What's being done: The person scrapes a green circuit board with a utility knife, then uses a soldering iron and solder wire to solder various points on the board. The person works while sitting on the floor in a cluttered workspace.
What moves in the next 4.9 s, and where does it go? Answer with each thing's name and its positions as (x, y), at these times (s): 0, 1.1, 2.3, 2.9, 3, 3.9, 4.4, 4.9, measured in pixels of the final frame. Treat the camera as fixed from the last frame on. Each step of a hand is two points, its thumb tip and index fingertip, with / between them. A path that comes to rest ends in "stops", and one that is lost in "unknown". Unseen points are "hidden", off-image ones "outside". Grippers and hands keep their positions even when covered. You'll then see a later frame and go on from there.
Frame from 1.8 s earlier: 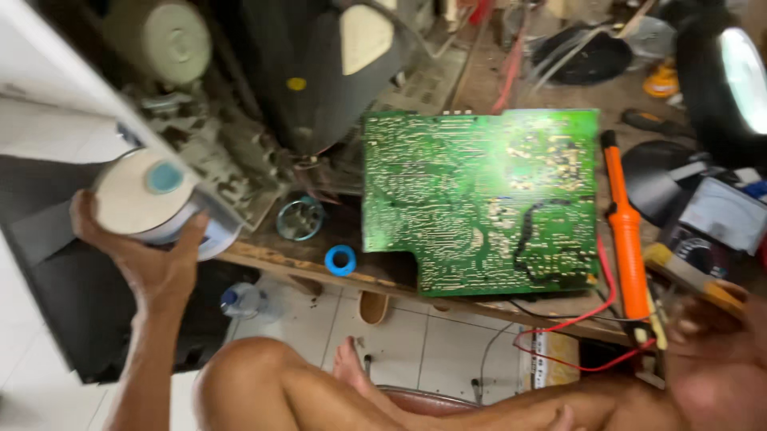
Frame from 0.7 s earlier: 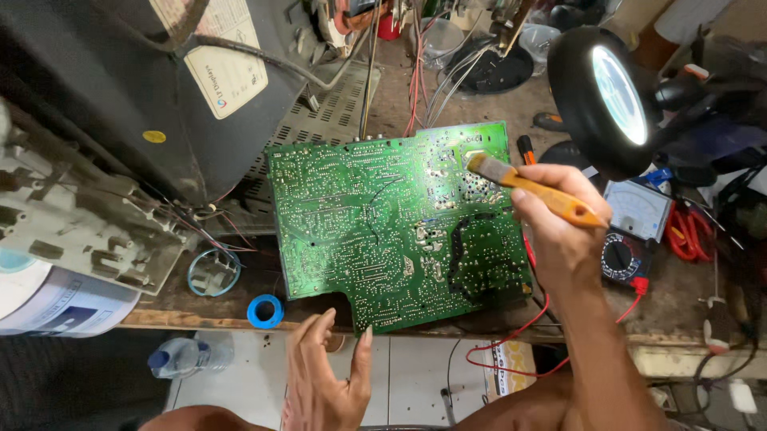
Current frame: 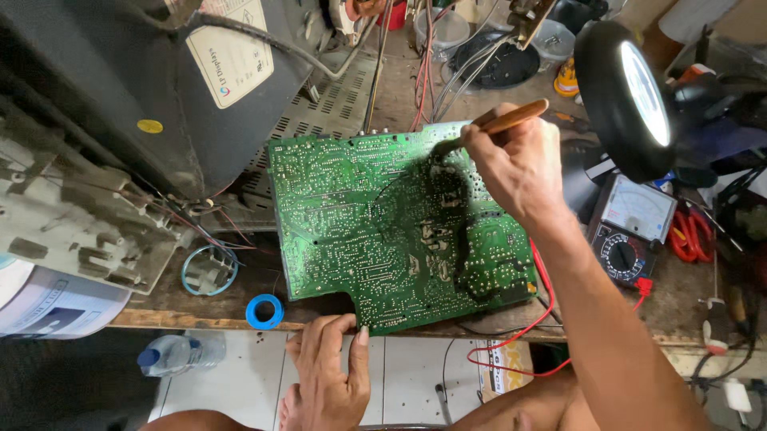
orange-handled brush: (494, 126) (487, 112) (524, 125) (496, 119) (496, 125) (492, 118) (518, 106) (501, 121)
left hand: (364, 334)/(357, 323) (362, 331)/(355, 321) (361, 331)/(356, 326) (362, 331)/(357, 323) (363, 332)/(358, 323) (364, 332)/(358, 321) (362, 325)/(361, 326) (359, 319)/(356, 311)
right hand: (469, 129)/(471, 146) (467, 117)/(459, 118) (498, 123)/(498, 126) (474, 122)/(470, 137) (479, 138)/(479, 152) (471, 131)/(467, 145) (485, 102)/(484, 103) (470, 120)/(474, 134)

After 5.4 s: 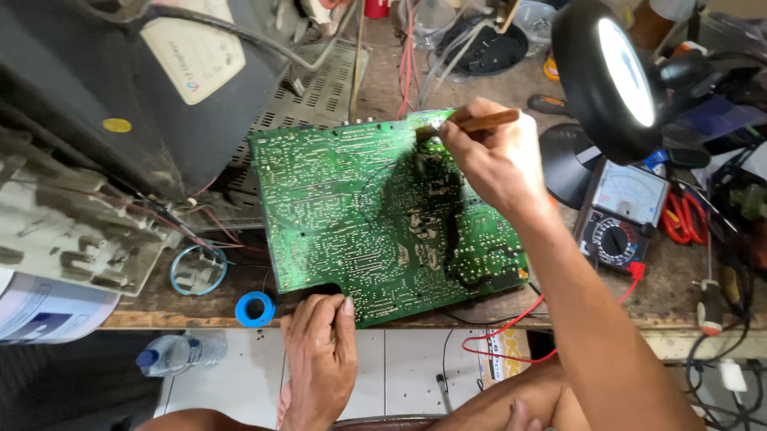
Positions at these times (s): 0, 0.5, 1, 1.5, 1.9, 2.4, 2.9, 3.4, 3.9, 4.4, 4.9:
orange-handled brush: (470, 125) (480, 140) (501, 140) (520, 140) (539, 141) (543, 142) (543, 157) (573, 197) (582, 209) (694, 233) (697, 225)
green circuit board: (388, 215) (389, 214) (389, 213) (388, 214) (386, 214) (386, 212) (385, 211) (385, 210) (375, 209) (367, 205) (366, 205)
black analog multimeter: (621, 215) (621, 215) (621, 215) (621, 215) (621, 215) (621, 215) (621, 215) (621, 215) (621, 215) (672, 222) (668, 225)
orange desoldering pump: (559, 261) (559, 261) (559, 261) (559, 261) (559, 261) (559, 261) (571, 244) (577, 235) (609, 223) (613, 243) (613, 243)
right hand: (444, 128)/(448, 137) (456, 145)/(457, 151) (475, 146)/(475, 151) (490, 144)/(490, 143) (520, 139)/(521, 135) (524, 140)/(527, 135) (516, 147)/(510, 141) (586, 214)/(569, 181) (572, 210)/(578, 191) (679, 226)/(700, 212) (680, 225)/(693, 207)

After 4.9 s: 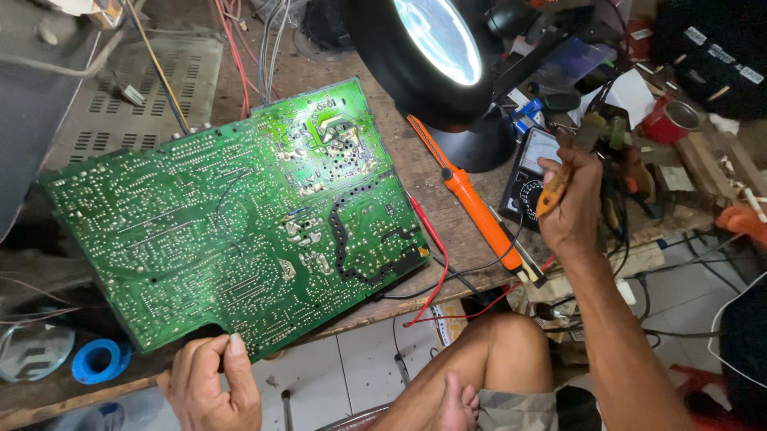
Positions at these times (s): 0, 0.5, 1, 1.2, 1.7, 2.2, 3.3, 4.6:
orange-handled brush: (564, 171) (590, 190) (420, 176) (388, 148) (413, 122) (423, 136) (388, 107) (387, 97)
green circuit board: (240, 220) (244, 219) (255, 223) stops
right hand: (549, 175)/(560, 154) (579, 175)/(590, 166) (393, 169)/(383, 152) (355, 145)/(349, 147) (394, 121)/(393, 116) (393, 128)/(394, 122) (373, 106)/(373, 105) (372, 101)/(373, 92)

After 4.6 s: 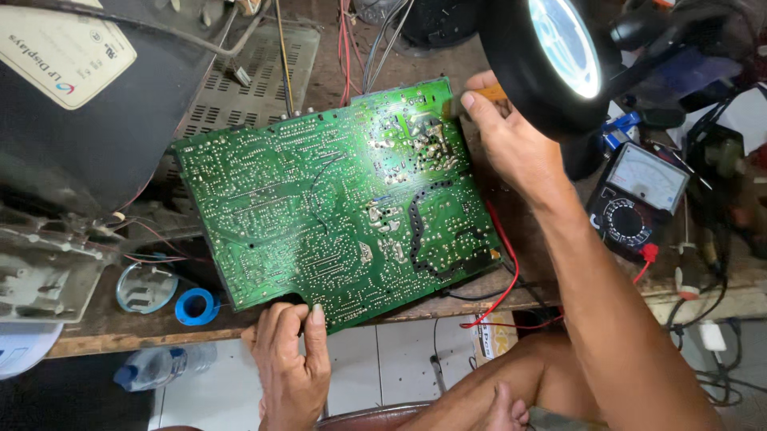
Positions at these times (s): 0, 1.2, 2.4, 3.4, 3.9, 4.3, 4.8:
orange-handled brush: (485, 95) (487, 107) (469, 107) (496, 112) (498, 133) (494, 124) (518, 158)
right hand: (470, 98)/(471, 89) (495, 89)/(493, 72) (451, 123)/(458, 93) (480, 108)/(482, 96) (472, 133)/(468, 130) (473, 127)/(472, 121) (495, 153)/(489, 147)

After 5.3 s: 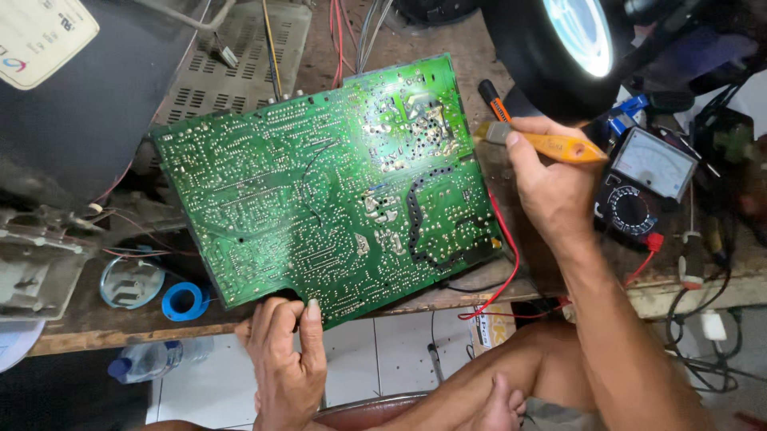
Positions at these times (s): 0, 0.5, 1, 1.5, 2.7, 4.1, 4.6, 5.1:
orange-handled brush: (539, 142) (526, 148) (521, 146) (508, 159) (555, 150) (528, 137) (492, 129) (469, 136)
right hand: (514, 134)/(511, 129) (496, 141)/(496, 137) (487, 140)/(484, 133) (482, 153)/(477, 149) (525, 142)/(531, 129) (503, 129)/(501, 121) (459, 119)/(461, 109) (434, 130)/(434, 120)

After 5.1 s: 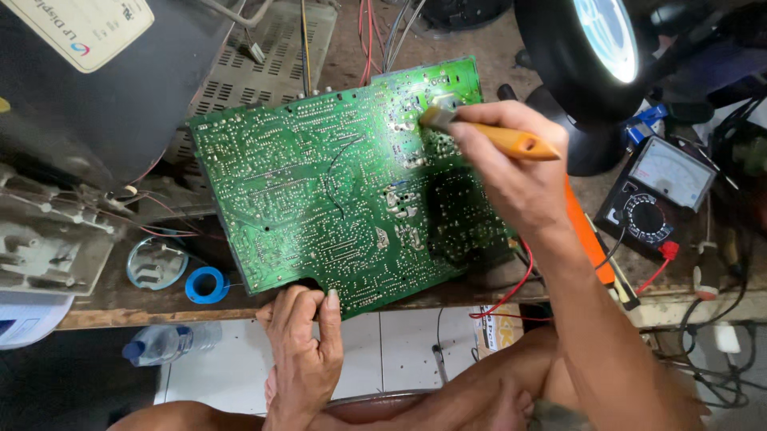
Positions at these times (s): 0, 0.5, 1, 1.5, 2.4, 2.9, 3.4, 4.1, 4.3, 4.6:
orange-handled brush: (491, 135) (474, 106) (456, 103) (450, 86) (416, 80) (442, 66) (437, 89) (436, 99) (461, 107) (511, 123)
right hand: (457, 127)/(457, 119) (449, 94)/(449, 92) (419, 94)/(421, 93) (419, 77)/(420, 76) (383, 74)/(387, 81) (414, 57)/(424, 68) (409, 79)/(415, 71) (406, 92)/(407, 87) (423, 102)/(423, 101) (481, 118)/(485, 102)

